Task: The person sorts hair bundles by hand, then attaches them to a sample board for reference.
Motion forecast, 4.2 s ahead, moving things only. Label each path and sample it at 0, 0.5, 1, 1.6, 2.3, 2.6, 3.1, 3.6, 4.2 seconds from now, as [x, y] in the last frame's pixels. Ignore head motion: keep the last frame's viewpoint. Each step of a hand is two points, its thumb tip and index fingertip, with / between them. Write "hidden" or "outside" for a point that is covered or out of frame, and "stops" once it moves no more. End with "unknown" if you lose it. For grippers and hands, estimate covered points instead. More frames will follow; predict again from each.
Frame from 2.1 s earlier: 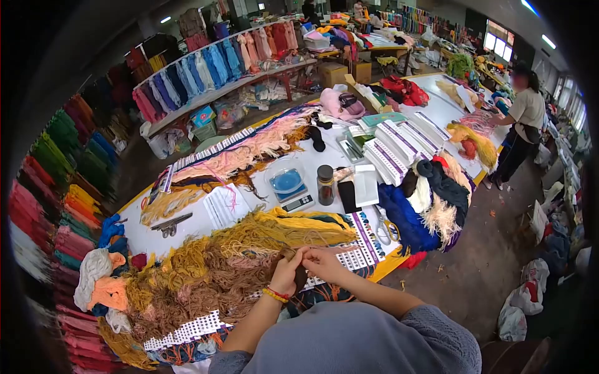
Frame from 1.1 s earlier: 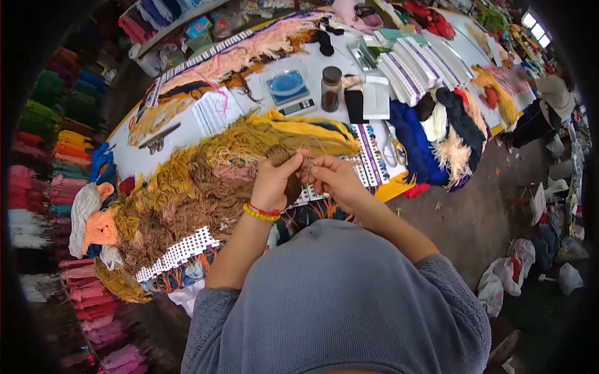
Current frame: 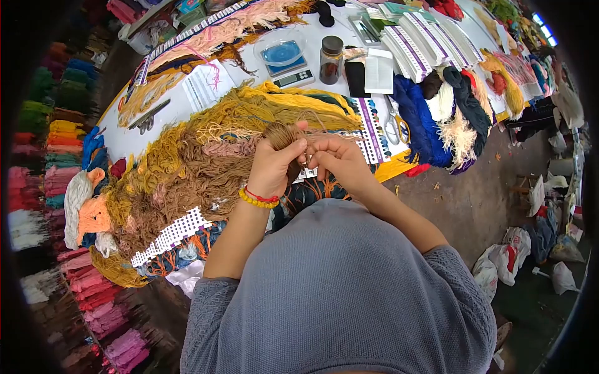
large brown thread bundle: [277, 137] [282, 141] [282, 150] [280, 143] [283, 139] [280, 140] [279, 140] stops
left hand: [304, 141]/[305, 126] [310, 146]/[310, 131] [289, 134]/[315, 138] [294, 136]/[313, 137] [302, 136]/[315, 135] [306, 144]/[307, 131] [307, 147]/[306, 132] [278, 129]/[308, 132] [287, 133]/[311, 136]
right hand: [317, 157]/[310, 157] [312, 160]/[310, 162] [338, 133]/[314, 138] [308, 154]/[306, 154] [311, 153]/[309, 154] [311, 154]/[311, 158] [313, 151]/[314, 154] [321, 136]/[309, 141] [306, 152]/[301, 151]

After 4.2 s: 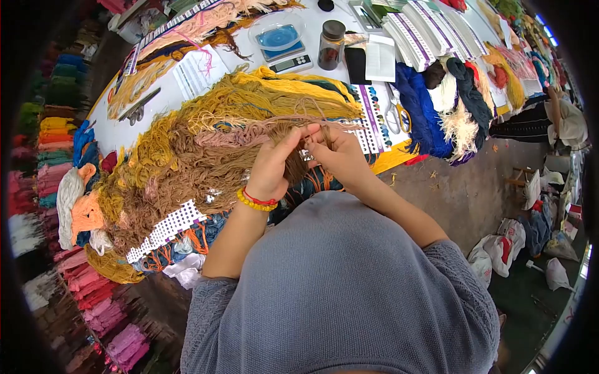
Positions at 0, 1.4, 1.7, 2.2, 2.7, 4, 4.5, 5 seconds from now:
large brown thread bundle: [279, 137] [276, 141] [263, 142] [200, 162] [166, 147] [230, 148] [228, 147] [232, 138]
thin brown thread lock: hidden hidden hidden [368, 106] [393, 108] [357, 121] [353, 123] [351, 126]
left hand: [289, 126]/[315, 128] [291, 133]/[309, 137] [271, 132]/[278, 146] [122, 167]/[123, 177] [191, 132]/[190, 137] [303, 145]/[306, 147] [292, 149]/[287, 149] [296, 143]/[300, 149]
right hand: [309, 145]/[304, 143] [315, 149]/[312, 151] [318, 132]/[322, 131] [423, 89]/[421, 92] [364, 123]/[362, 124] [308, 149]/[313, 142] stops

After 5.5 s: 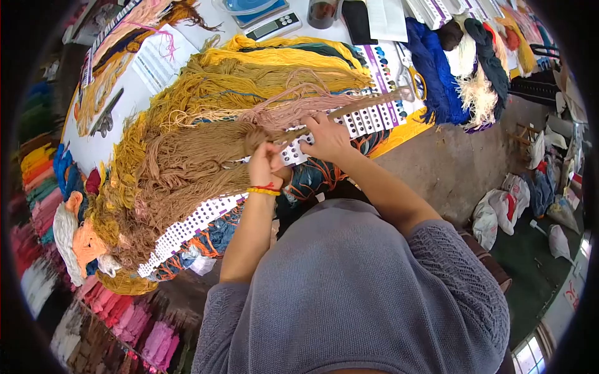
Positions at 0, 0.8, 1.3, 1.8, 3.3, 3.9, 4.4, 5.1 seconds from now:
large brown thread bundle: [211, 150] [216, 166] [270, 157] [274, 161] [280, 189] [275, 169] [262, 175] [261, 185]
left hand: [266, 142]/[272, 147] [299, 110]/[328, 108] [313, 160]/[316, 124] [330, 176]/[308, 118] [313, 179]/[336, 175] [330, 175]/[337, 150] [290, 165]/[318, 152] [299, 181]/[315, 155]
right hand: [304, 143]/[307, 121] [315, 131]/[312, 131] [339, 169]/[336, 170] [337, 176]/[335, 172] [379, 194]/[357, 213] [324, 169]/[319, 161] [330, 178]/[321, 171] [341, 178]/[336, 182]

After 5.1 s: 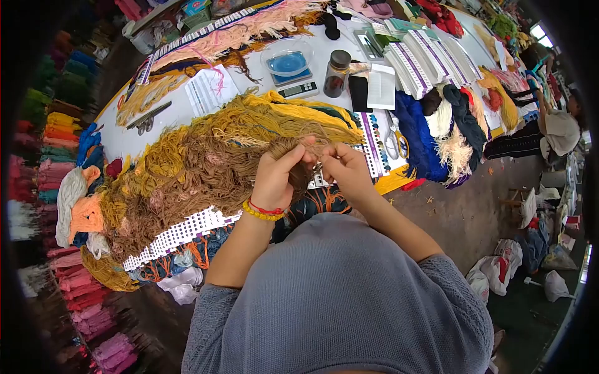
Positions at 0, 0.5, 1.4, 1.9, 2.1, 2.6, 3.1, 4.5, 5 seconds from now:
large brown thread bundle: [280, 150] [283, 150] [280, 156] [281, 153] [282, 152] [282, 152] [281, 153] [197, 159] [239, 165]
thin brown thread lock: hidden hidden hidden hidden hidden hidden hidden [396, 131] [366, 142]
left hand: [301, 145]/[311, 139] [302, 142]/[320, 143] [305, 155]/[312, 152] [307, 152]/[314, 150] [308, 152]/[313, 151] [305, 151]/[311, 149] [303, 151]/[307, 149] [237, 151]/[243, 152] [314, 165]/[315, 171]
right hand: [324, 156]/[321, 159] [315, 161]/[310, 155] [318, 163]/[316, 166] [318, 158]/[317, 160] [317, 157]/[316, 159] [314, 158]/[314, 160] [316, 159]/[314, 158] [370, 140]/[369, 141] [321, 166]/[322, 163]

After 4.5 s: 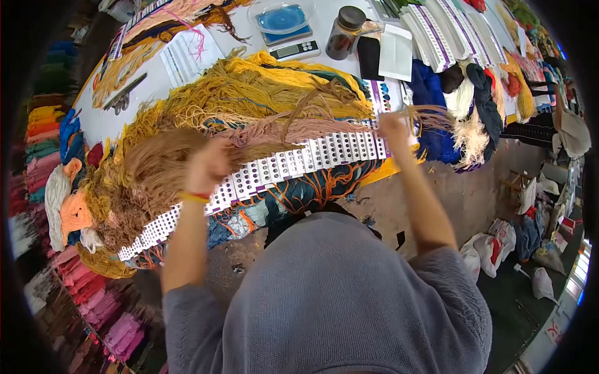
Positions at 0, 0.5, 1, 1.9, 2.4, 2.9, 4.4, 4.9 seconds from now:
large brown thread bundle: [168, 159] [223, 149] [228, 149] [232, 145] [224, 145] [174, 161] [196, 195] [166, 212]
thin brown thread lock: [416, 116] [377, 121] [376, 122] [377, 130] [363, 131] [270, 149] hidden hidden
left hand: [216, 142]/[224, 141] [313, 146]/[315, 152] [314, 144]/[317, 147] [305, 141]/[308, 145] [287, 145]/[294, 149] [124, 155]/[131, 157] [224, 201]/[237, 195] [185, 229]/[199, 198]
right hand: [384, 122]/[382, 122] [322, 147]/[323, 143] [319, 143]/[322, 138] [323, 149]/[327, 142] [312, 156]/[319, 139] [312, 155]/[317, 139] [242, 205]/[242, 203] [229, 220]/[223, 209]

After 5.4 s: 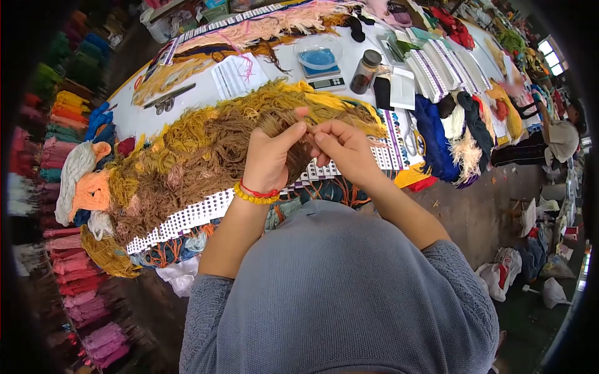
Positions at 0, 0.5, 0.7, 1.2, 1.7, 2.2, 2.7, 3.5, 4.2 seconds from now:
large brown thread bundle: [271, 126] [279, 125] [278, 126] [281, 130] [285, 131] [289, 133] [283, 131] stops
left hand: [302, 123]/[305, 112] [306, 124]/[311, 113] [306, 125]/[312, 115] [308, 130]/[314, 121] [314, 129]/[319, 122] [299, 120]/[322, 128] [307, 126]/[322, 127] [311, 134]/[316, 124] [302, 130]/[314, 134]
right hand: [316, 135]/[311, 137] [324, 136]/[320, 137] [322, 136]/[319, 139] [322, 144]/[321, 143] [325, 146]/[325, 147] [367, 124]/[347, 126] [316, 147]/[316, 148] [325, 146]/[322, 151] [347, 131]/[337, 138]

